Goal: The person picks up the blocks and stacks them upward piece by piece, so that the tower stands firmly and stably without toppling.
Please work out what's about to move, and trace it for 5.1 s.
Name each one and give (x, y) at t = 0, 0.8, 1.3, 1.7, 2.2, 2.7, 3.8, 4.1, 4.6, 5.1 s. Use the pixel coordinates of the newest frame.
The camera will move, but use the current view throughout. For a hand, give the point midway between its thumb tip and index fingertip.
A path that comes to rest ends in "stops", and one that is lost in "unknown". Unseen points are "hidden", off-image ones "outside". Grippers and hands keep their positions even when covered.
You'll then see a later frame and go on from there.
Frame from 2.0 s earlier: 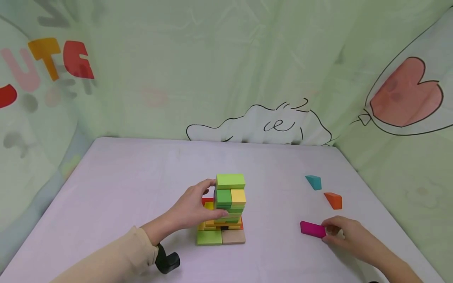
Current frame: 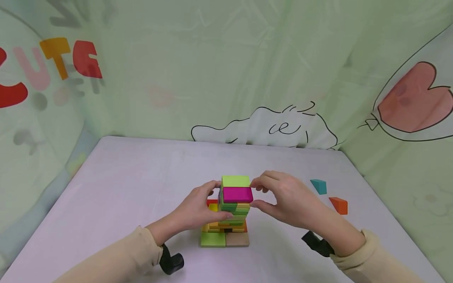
teal triangular block: (319, 186) (319, 186) (319, 186) (319, 186) (319, 186) (319, 186) (302, 190) (300, 186) (245, 170) (235, 178)
right hand: (263, 197) (258, 191) (258, 192) (249, 188) (239, 191) (270, 168) (313, 191) (313, 187) (261, 171) (250, 181)

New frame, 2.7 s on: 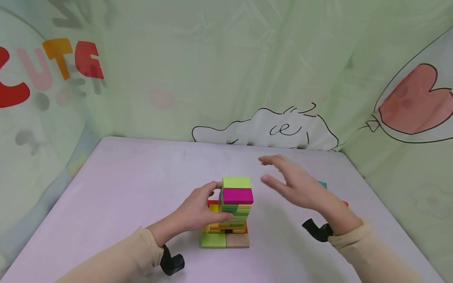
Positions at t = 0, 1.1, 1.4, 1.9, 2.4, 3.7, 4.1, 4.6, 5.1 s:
teal triangular block: (323, 185) (303, 192) (301, 187) (246, 171) (236, 179) stops
orange triangular block: (346, 204) (346, 204) (346, 204) (346, 204) (346, 204) (346, 204) (346, 204) (340, 208) (327, 204)
right hand: (271, 169) (314, 192) (314, 188) (262, 172) (251, 182) (253, 174) (313, 176) (354, 208) (339, 204)

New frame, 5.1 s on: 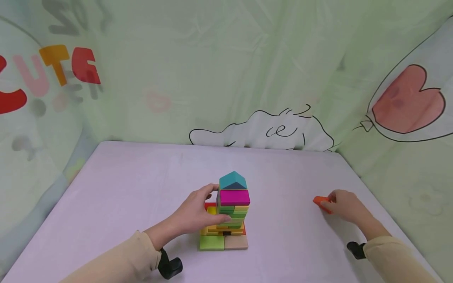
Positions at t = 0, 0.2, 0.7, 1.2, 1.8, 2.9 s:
orange triangular block: (322, 203) (305, 208) (295, 201) (243, 194) (234, 194) (233, 191)
right hand: (335, 203) (320, 208) (308, 203) (263, 196) (250, 196) (245, 186)

